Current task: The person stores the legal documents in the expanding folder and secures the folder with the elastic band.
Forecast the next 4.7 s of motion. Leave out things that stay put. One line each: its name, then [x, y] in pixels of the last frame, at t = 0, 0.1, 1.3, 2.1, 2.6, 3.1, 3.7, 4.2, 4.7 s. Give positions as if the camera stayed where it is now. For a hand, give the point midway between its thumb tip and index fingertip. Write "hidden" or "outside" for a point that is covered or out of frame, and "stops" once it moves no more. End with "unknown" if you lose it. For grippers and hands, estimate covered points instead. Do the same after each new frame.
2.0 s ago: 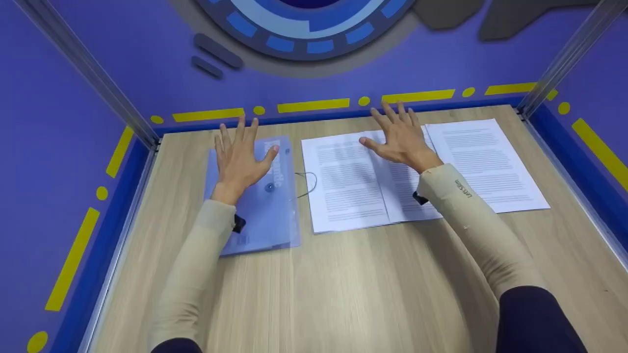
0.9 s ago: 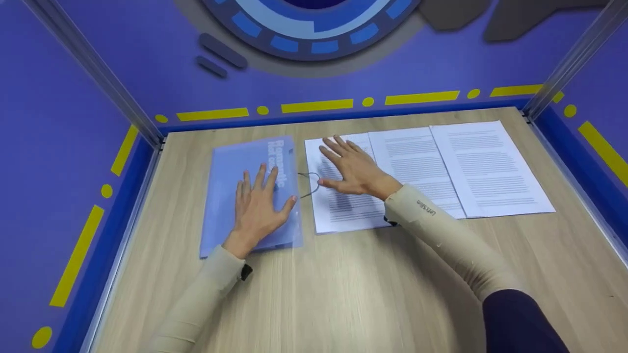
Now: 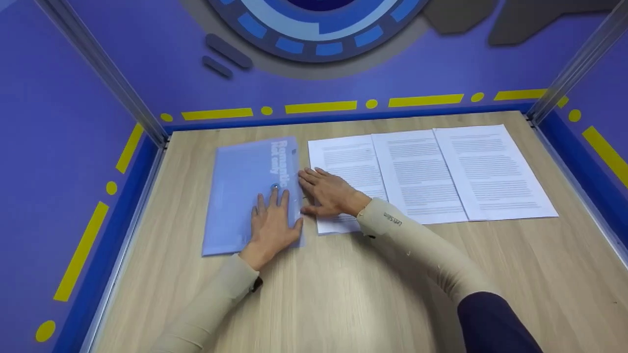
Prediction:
left hand: [298, 207] [297, 208] [290, 204] [271, 202] [259, 199] [246, 201] [229, 192] [228, 191] [241, 192]

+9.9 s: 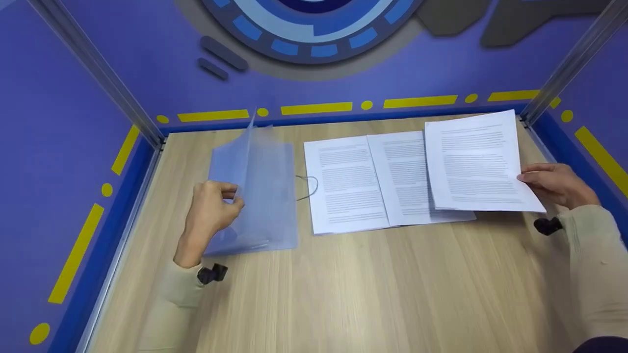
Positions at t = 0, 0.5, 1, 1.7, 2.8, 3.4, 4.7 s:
stapled white printed document: [477, 164] [452, 155] [422, 151] [374, 143] [316, 157] [291, 162] [271, 175]
right hand: [518, 178] [492, 169] [462, 161] [420, 155] [362, 158] [336, 159] [299, 171]

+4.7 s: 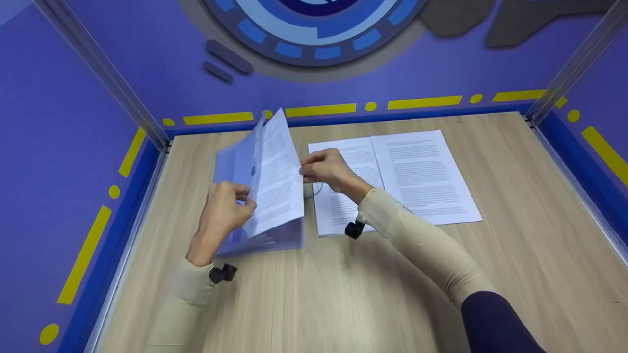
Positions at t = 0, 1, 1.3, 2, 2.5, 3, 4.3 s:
stapled white printed document: [276, 176] [265, 182] stops
right hand: [303, 173] [283, 179] [278, 182] [272, 183] [283, 178] [310, 172] [412, 170]

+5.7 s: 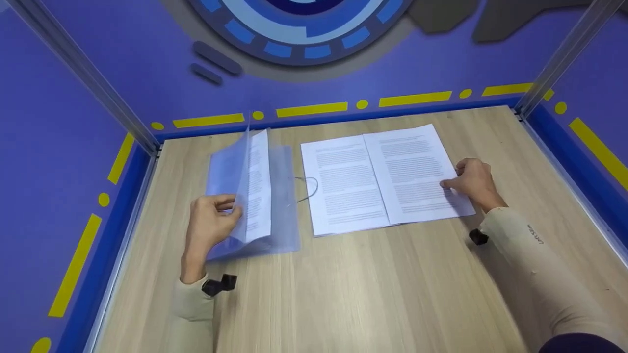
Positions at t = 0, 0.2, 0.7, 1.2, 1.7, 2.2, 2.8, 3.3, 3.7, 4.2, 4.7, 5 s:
stapled white printed document: [416, 174] [416, 173] [417, 173] [417, 173] [421, 171] [422, 164] [401, 163] [381, 163] [368, 162] [351, 163] [335, 165] [324, 169]
right hand: [452, 181] [452, 182] [458, 179] [459, 179] [461, 181] [460, 181] [443, 180] [425, 179] [414, 174] [398, 172] [382, 174] [372, 175]

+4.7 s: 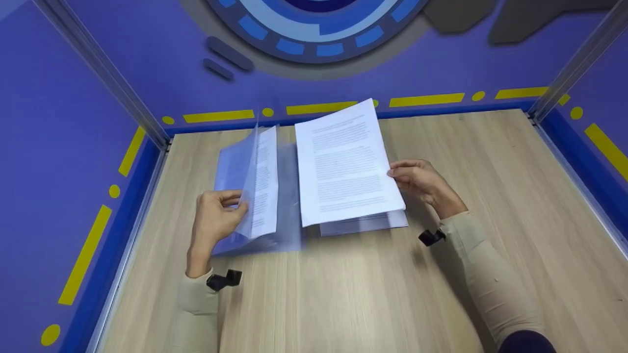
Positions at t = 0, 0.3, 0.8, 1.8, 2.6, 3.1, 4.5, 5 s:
stapled white printed document: [344, 165] [333, 167] [321, 171] [304, 175] [292, 179] [286, 180] [277, 182] [279, 182]
right hand: [391, 175] [382, 176] [366, 178] [342, 179] [319, 187] [308, 190] [286, 194] [295, 191]

